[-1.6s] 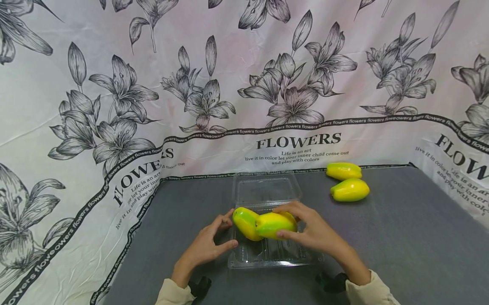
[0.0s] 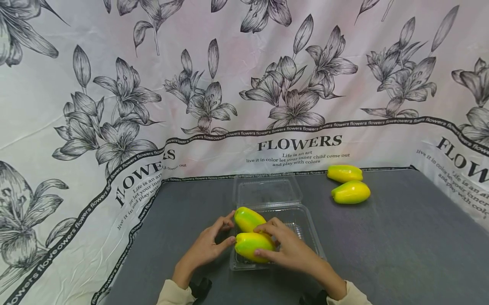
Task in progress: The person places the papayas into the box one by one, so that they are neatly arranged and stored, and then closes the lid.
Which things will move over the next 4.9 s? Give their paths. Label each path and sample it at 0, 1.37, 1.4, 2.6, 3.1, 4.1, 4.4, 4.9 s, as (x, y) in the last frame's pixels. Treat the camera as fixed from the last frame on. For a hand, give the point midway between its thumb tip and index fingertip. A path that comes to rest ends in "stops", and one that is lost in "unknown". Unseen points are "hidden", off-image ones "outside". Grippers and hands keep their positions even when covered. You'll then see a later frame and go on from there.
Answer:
right hand: (257, 241) (260, 242) (260, 242) (279, 222) (284, 221) (297, 211) (301, 209) (306, 207)

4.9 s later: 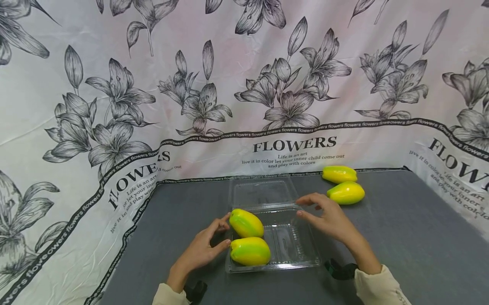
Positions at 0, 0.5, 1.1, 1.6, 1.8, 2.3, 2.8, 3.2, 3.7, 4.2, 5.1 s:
right hand: (301, 208) (313, 205) (327, 200) (333, 198) (336, 197) (338, 197) (340, 194) stops

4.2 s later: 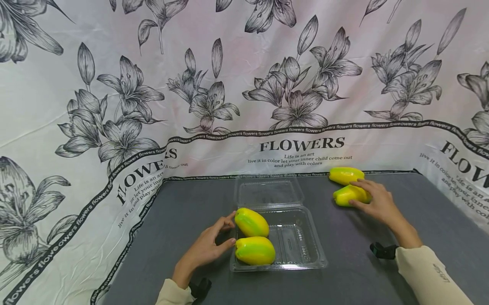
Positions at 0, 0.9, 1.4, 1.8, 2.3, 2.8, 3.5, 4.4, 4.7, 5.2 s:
yellow-green papaya: (352, 196) (351, 198) (353, 198) (355, 199) (354, 200) (351, 201) (345, 200) (333, 198) (331, 199) (327, 199)
right hand: (352, 192) (351, 194) (353, 193) (356, 195) (355, 196) (353, 196) (348, 196) (336, 195) (333, 195) (330, 196)

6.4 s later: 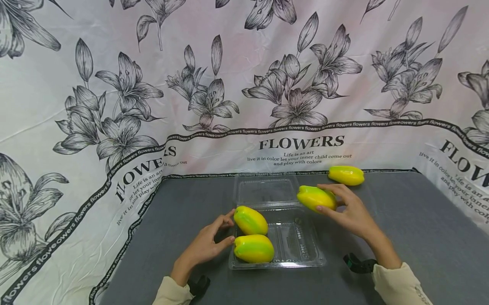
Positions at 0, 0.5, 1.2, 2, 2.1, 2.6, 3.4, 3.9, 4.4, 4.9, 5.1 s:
yellow-green papaya: (316, 198) (309, 202) (304, 204) (298, 209) (297, 209) (294, 212) (291, 214) (286, 218) stops
right hand: (320, 196) (313, 199) (308, 201) (302, 207) (301, 207) (298, 209) (294, 212) (290, 216) (285, 219) stops

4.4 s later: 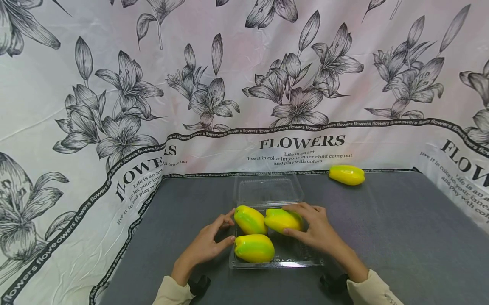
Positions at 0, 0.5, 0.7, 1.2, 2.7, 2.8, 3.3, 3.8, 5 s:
right hand: (286, 218) (286, 218) (285, 217) (286, 217) (289, 214) (289, 214) (293, 210) (302, 205) (316, 197)

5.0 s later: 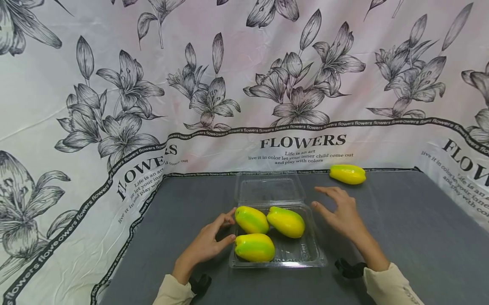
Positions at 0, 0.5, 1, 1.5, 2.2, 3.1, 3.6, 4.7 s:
right hand: (317, 196) (322, 193) (325, 194) (328, 195) (331, 192) (342, 182) (345, 176) (350, 169)

